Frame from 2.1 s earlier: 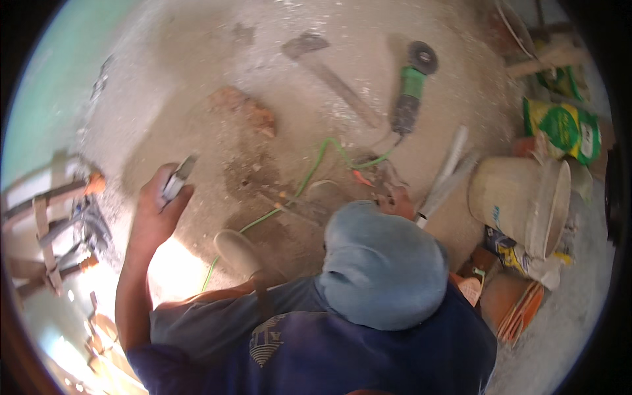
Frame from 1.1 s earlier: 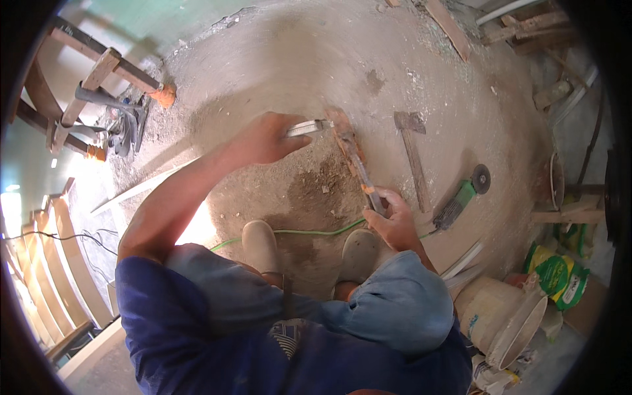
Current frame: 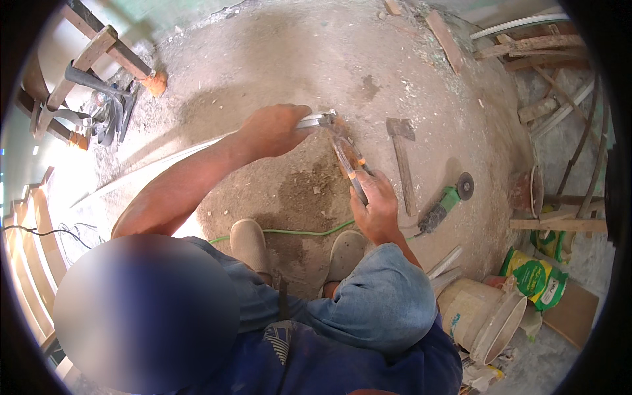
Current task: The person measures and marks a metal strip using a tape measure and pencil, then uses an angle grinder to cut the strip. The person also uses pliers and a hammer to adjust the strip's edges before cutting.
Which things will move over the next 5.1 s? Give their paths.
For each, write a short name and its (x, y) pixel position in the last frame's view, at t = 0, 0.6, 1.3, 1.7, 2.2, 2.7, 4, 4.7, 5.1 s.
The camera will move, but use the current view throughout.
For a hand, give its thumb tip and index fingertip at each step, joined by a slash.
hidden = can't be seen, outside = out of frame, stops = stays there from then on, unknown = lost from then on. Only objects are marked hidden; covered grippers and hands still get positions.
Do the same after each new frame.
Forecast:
long ribbed metal strip: (197, 149) (193, 152) (241, 181) (281, 170) (268, 140) (269, 141) (302, 80) (331, 87) (326, 90)
long-handled pliers: (350, 160) (375, 163) (361, 189) (359, 184) (325, 226) (315, 237) (323, 233) stops
wooden-handled hatchet: (403, 161) (403, 161) (403, 161) (403, 161) (403, 161) (403, 161) (407, 156) (401, 160) (404, 138)
left hand: (308, 130)/(303, 122) (306, 158)/(298, 149) (302, 192)/(289, 186) (289, 197)/(287, 187) (275, 171)/(274, 139) (268, 168)/(274, 145) (308, 99)/(301, 78) (331, 101)/(324, 79) (327, 103)/(323, 81)
right hand: (354, 192)/(358, 173) (378, 200)/(379, 181) (366, 218)/(363, 202) (353, 223)/(346, 209) (323, 250)/(316, 237) (317, 245)/(314, 230) (401, 148)/(395, 144) (373, 148)/(372, 144) (363, 147)/(376, 135)

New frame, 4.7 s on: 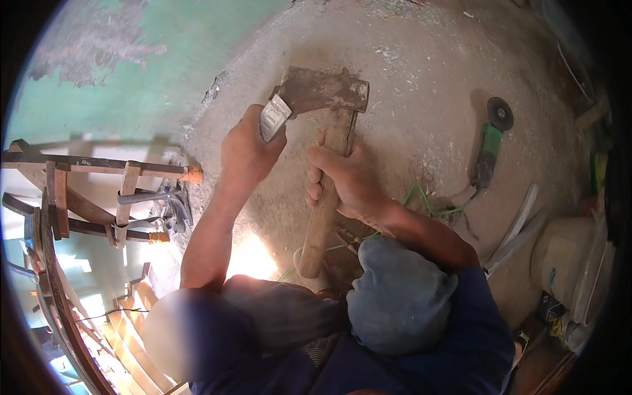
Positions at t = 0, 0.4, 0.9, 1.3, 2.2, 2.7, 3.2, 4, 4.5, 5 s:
long ribbed metal strip: (274, 118) (277, 121) (283, 119) (285, 117) (288, 147) (291, 147) (303, 157) (311, 165) stops
wooden-handled hatchet: (334, 148) (329, 125) (339, 114) (341, 106) (380, 125) (434, 138) (444, 140) stops
left hand: (281, 128)/(265, 116) (284, 129)/(270, 116) (290, 133)/(279, 120) (291, 130)/(280, 118) (300, 167)/(291, 153) (303, 169)/(292, 155) (311, 177)/(302, 160) (319, 184)/(311, 165) stops
right hand: (311, 151)/(317, 145) (314, 152)/(324, 132) (331, 135)/(340, 119) (338, 125)/(347, 105) (367, 121)/(370, 112) (422, 135)/(428, 120) (329, 139)/(326, 154) (331, 147)/(325, 159) (332, 158)/(337, 169) (331, 154)/(332, 170)

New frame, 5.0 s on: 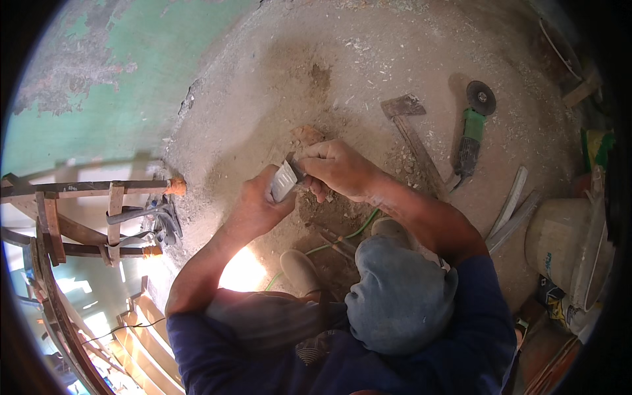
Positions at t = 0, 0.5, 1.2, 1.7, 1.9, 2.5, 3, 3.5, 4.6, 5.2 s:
long ribbed metal strip: (282, 182) (282, 183) (288, 187) (281, 175) (283, 173) (305, 165) (287, 188) (307, 171) (308, 171) (306, 163)
wooden-handled hatchet: (413, 140) (413, 140) (413, 140) (413, 140) (413, 140) (408, 137) (389, 134) (351, 136) (349, 137) (361, 135)
left hand: (291, 196)/(282, 180) (291, 197)/(282, 182) (295, 203)/(289, 186) (293, 193)/(284, 170) (293, 185)/(287, 166) (311, 171)/(304, 166) (316, 161)/(307, 163) (307, 182)/(298, 175) (307, 181)/(299, 175) (305, 175)/(301, 162)
right hand: (298, 165)/(301, 180) (291, 169)/(301, 186) (301, 171)/(307, 187) (323, 149)/(316, 164) (345, 148)/(340, 154) (407, 154)/(421, 135) (389, 154)/(394, 144) (353, 149)/(356, 157) (351, 149)/(356, 155) (373, 139)/(367, 144)

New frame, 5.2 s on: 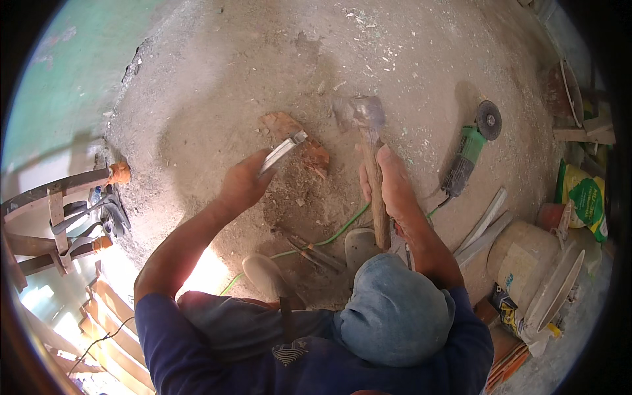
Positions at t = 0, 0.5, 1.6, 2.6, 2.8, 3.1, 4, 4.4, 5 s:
wooden-handled hatchet: (371, 161) (352, 154) (344, 156) (381, 171) (371, 179) (384, 162) (381, 175) (339, 151) (326, 149)
left hand: (273, 172)/(269, 154) (275, 170)/(271, 153) (283, 172)/(272, 148) (267, 171)/(263, 150) (261, 164)/(261, 149) (262, 164)/(262, 149) (266, 163)/(266, 150) (272, 166)/(270, 149) (272, 166)/(271, 148)
right hand: (373, 151)/(360, 151) (341, 163)/(347, 130) (340, 171)/(344, 142) (365, 165)/(361, 147) (351, 169)/(355, 151) (364, 163)/(374, 133) (364, 186)/(366, 152) (333, 167)/(332, 140) (326, 158)/(316, 127)

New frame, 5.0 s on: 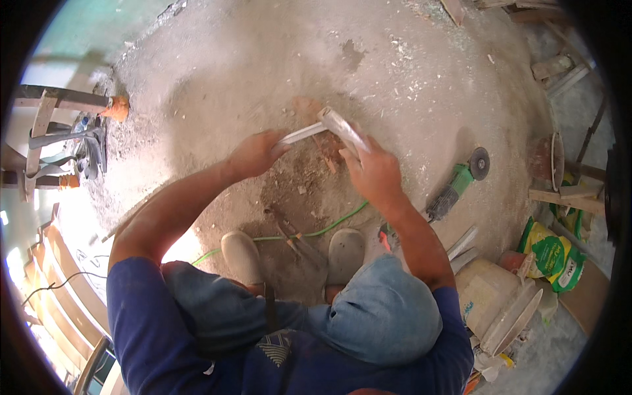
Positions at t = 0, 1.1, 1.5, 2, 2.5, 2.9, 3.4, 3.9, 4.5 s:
long ribbed metal strip: (290, 138) (285, 140) (229, 167) (197, 186) (211, 170) (207, 169) (246, 166) (229, 178) (235, 170)
wooden-handled hatchet: (353, 144) (463, 234) stops
orange and gray tape measure: (388, 236) (388, 236) (388, 236) (388, 236) (388, 236) (388, 236) (388, 236) (388, 236) (369, 241)
left hand: (286, 147)/(288, 131) (279, 158)/(275, 128) (208, 193)/(203, 156) (161, 219)/(157, 186) (157, 217)/(154, 199) (166, 211)/(162, 192) (205, 201)/(202, 179) (206, 209)/(200, 180) (207, 199)/(206, 171)
right hand: (345, 154)/(349, 123) (473, 208)/(475, 206) (465, 221)/(475, 226) (486, 166)/(493, 156) (481, 213)/(487, 219) (451, 237)/(455, 246) (459, 230)/(465, 236) (378, 208)/(380, 194) (360, 238)/(364, 233)

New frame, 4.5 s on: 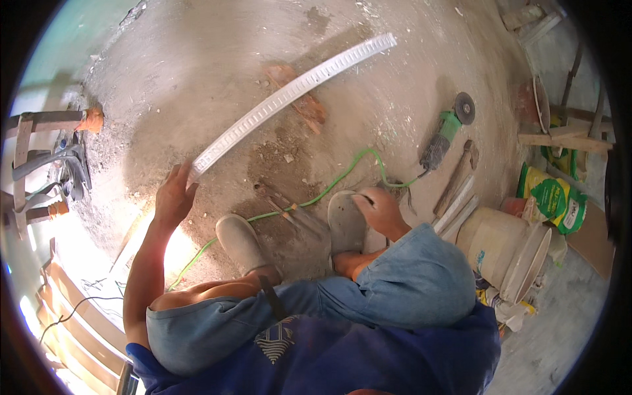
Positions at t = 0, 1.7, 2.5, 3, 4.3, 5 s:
orange and gray tape measure: (367, 201) (278, 175) (261, 189) (262, 192) (251, 177) (288, 201)
left hand: (194, 188)/(188, 160) (284, 205)/(285, 160) (269, 211)/(267, 177) (268, 216)/(275, 180) (261, 192)/(259, 158) (299, 222)/(289, 191)
right hand: (357, 200)/(360, 194) (285, 214)/(281, 152) (294, 183)/(287, 153) (300, 202)/(287, 156) (287, 184)/(284, 160) (293, 197)/(297, 190)

